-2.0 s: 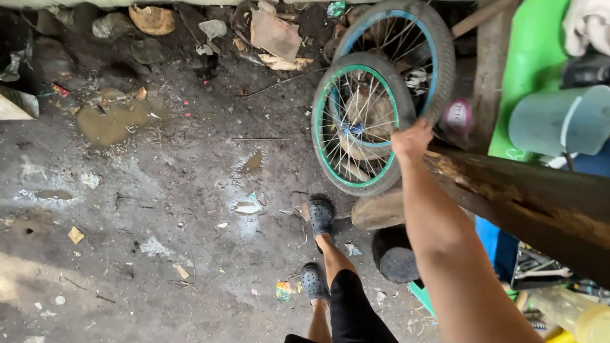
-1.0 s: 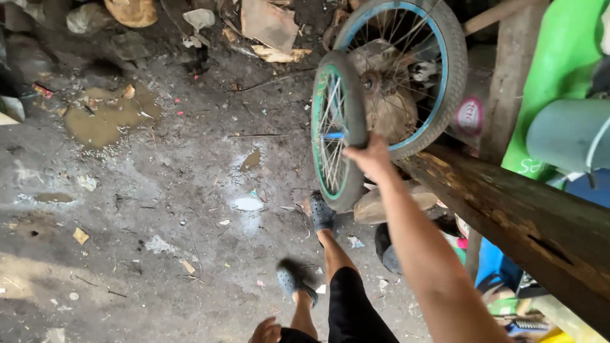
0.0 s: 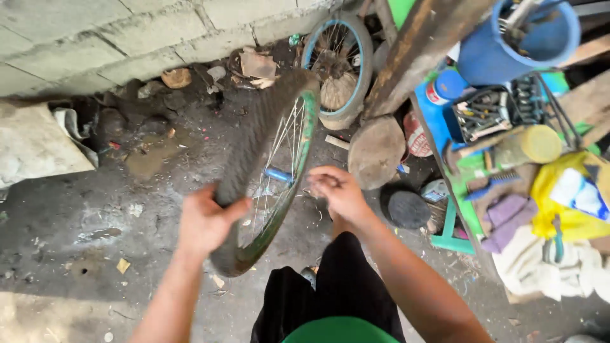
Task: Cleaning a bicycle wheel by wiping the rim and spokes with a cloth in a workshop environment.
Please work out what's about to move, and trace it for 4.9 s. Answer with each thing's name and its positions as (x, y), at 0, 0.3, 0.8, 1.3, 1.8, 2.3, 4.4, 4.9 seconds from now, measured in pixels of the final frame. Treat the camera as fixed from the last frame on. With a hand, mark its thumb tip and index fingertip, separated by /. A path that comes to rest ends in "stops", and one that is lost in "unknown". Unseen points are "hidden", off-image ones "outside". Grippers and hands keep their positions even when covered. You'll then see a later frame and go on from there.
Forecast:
green-rimmed bicycle wheel: (269, 173) (271, 264) outside (457, 322) outside outside hidden hidden
purple cloth: (508, 219) (508, 219) (508, 219) (508, 219) (508, 219) (508, 219) (504, 217) (524, 245)
left hand: (248, 205)/(235, 206) outside/(162, 325) outside outside outside outside unknown
right hand: (315, 183)/(310, 172) (347, 254)/(342, 236) outside outside outside outside (483, 229)/(487, 237) (540, 284)/(539, 286)

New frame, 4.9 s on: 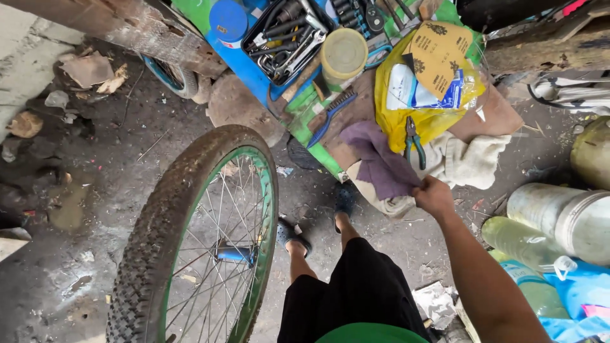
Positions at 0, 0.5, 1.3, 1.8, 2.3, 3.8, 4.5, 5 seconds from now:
green-rimmed bicycle wheel: hidden (257, 225) (353, 169) (339, 142) (358, 142) (370, 127) (375, 140) (388, 125)
purple cloth: (381, 162) (381, 158) (444, 234) (449, 248) (419, 230) hidden hidden (372, 162)
right hand: (412, 192)/(416, 191) (410, 182)/(416, 185) (463, 251)/(453, 256) (455, 249)/(454, 249) (435, 227)/(431, 226) (323, 190)/(327, 177) (338, 191)/(338, 179) (338, 180)/(336, 169)

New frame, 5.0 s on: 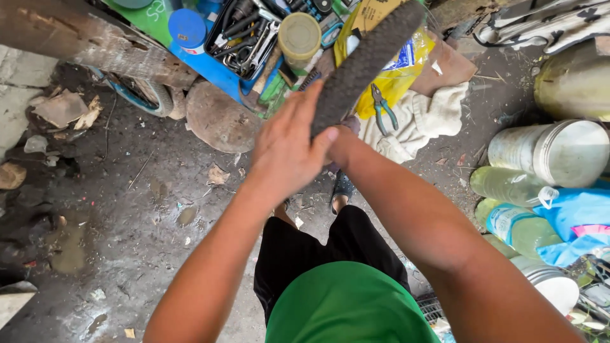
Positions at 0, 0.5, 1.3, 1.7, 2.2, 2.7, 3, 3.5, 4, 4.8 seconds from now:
green-rimmed bicycle wheel: (348, 81) (335, 88) (317, 101) (315, 87) (326, 98) (323, 93) (324, 94) (323, 99) (326, 109) (342, 108)
purple cloth: (349, 129) (335, 140) (355, 141) (323, 137) (320, 153) (326, 153) (324, 143) (333, 148) (343, 152) (338, 153)
left hand: (336, 131)/(318, 82) (321, 113)/(303, 66) (260, 164)/(230, 110) (268, 114)/(225, 71) (277, 122)/(248, 92) (300, 116)/(266, 84) (302, 117)/(269, 83) (306, 120)/(275, 89) (312, 129)/(281, 97) (342, 123)/(312, 90)
right hand: (322, 153)/(318, 145) (333, 157)/(329, 154) (358, 155)/(357, 132) (330, 150)/(311, 124) (316, 153)/(307, 128) (325, 149)/(320, 144) (321, 146)/(312, 132) (327, 145)/(324, 137) (329, 148)/(329, 148) (337, 147)/(326, 139)

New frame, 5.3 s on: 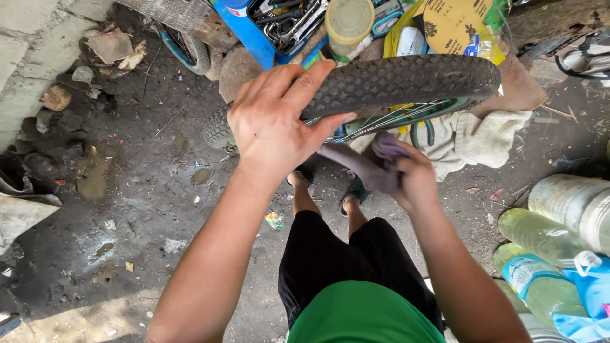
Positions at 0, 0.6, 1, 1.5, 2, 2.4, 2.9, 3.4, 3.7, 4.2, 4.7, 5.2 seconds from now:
green-rimmed bicycle wheel: (355, 100) (358, 111) (356, 100) (356, 95) (350, 100) (361, 91) (342, 85) (341, 99) (338, 98) (355, 96) (363, 100) (363, 108)
purple cloth: (374, 164) (365, 160) (369, 160) (365, 153) (372, 154) (379, 119) (361, 129) (360, 145) (360, 143) (378, 138) (395, 159) (382, 148)
left hand: (356, 112)/(328, 64) (380, 122)/(357, 78) (396, 110)/(376, 60) (402, 100)/(380, 46) (413, 104)/(389, 42) (275, 149)/(229, 88) (320, 100)/(306, 50) (326, 110)/(316, 66) (320, 110)/(307, 66) (335, 105)/(327, 56) (354, 115)/(353, 61) (363, 127)/(366, 77)
right hand: (390, 166)/(381, 137) (357, 154)/(354, 155) (363, 150)/(364, 144) (361, 143)/(361, 131) (357, 142)/(355, 130) (362, 136)/(366, 111) (360, 129)/(357, 112) (360, 136)/(357, 128) (363, 137)/(353, 115) (363, 132)/(372, 121) (405, 162)/(396, 122) (366, 148)/(368, 136)

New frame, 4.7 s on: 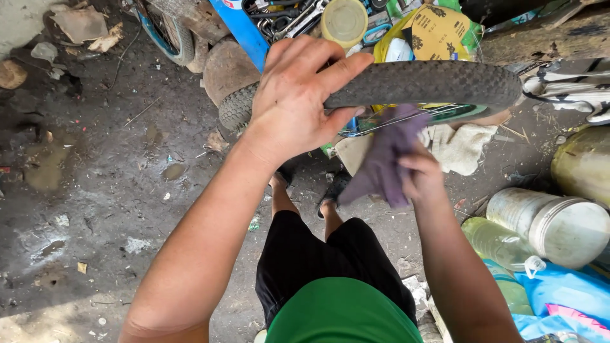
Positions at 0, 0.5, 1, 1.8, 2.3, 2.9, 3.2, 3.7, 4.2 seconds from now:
green-rimmed bicycle wheel: (370, 97) (369, 106) (370, 100) (394, 109) (389, 97) (392, 107) (399, 113) (404, 122) (394, 131)
purple cloth: (386, 160) (372, 150) (374, 145) (379, 153) (375, 145) (383, 165) (418, 188) (381, 164) (385, 179)
left hand: (358, 112)/(366, 59) (365, 125)/(377, 75) (374, 117)/(387, 66) (297, 137)/(287, 98) (344, 116)/(342, 79) (364, 122)/(367, 93) (373, 124)/(373, 100) (385, 127)/(396, 107) (387, 132)/(410, 120)
right hand: (396, 164)/(388, 125) (358, 149)/(360, 138) (368, 130)/(366, 122) (368, 141)/(375, 136) (381, 144)/(361, 130) (391, 157)/(393, 146) (432, 201)/(435, 179) (380, 160)/(380, 155) (376, 167)/(381, 157)

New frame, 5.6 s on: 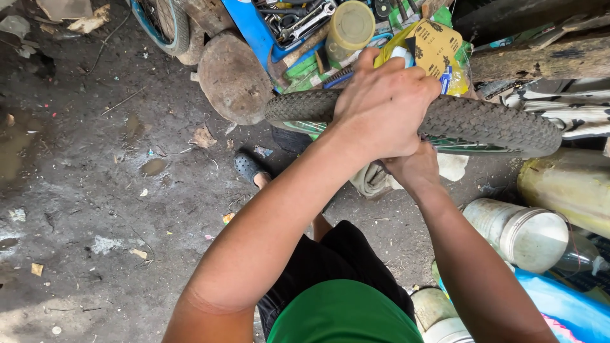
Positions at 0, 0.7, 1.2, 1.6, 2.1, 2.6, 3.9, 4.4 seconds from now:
green-rimmed bicycle wheel: (412, 124) (418, 121) (422, 114) (421, 117) (428, 111) (429, 107) (426, 111) (426, 105)
purple cloth: (383, 166) (388, 164) (386, 158) (387, 162) (386, 160) (391, 159) (399, 166) (398, 163)
left hand: (412, 139)/(419, 109) (410, 129)/(427, 105) (408, 118)/(427, 97) (414, 118)/(432, 97) (415, 114)/(428, 93) (417, 109)/(436, 93) (424, 107)/(436, 93) (431, 110)/(450, 83)
right hand: (380, 153)/(395, 156) (381, 157)/(391, 149) (376, 150)/(398, 139) (377, 155)/(394, 144) (385, 148)/(394, 151) (393, 154)/(397, 151) (398, 151)/(410, 134) (395, 148)/(406, 129)

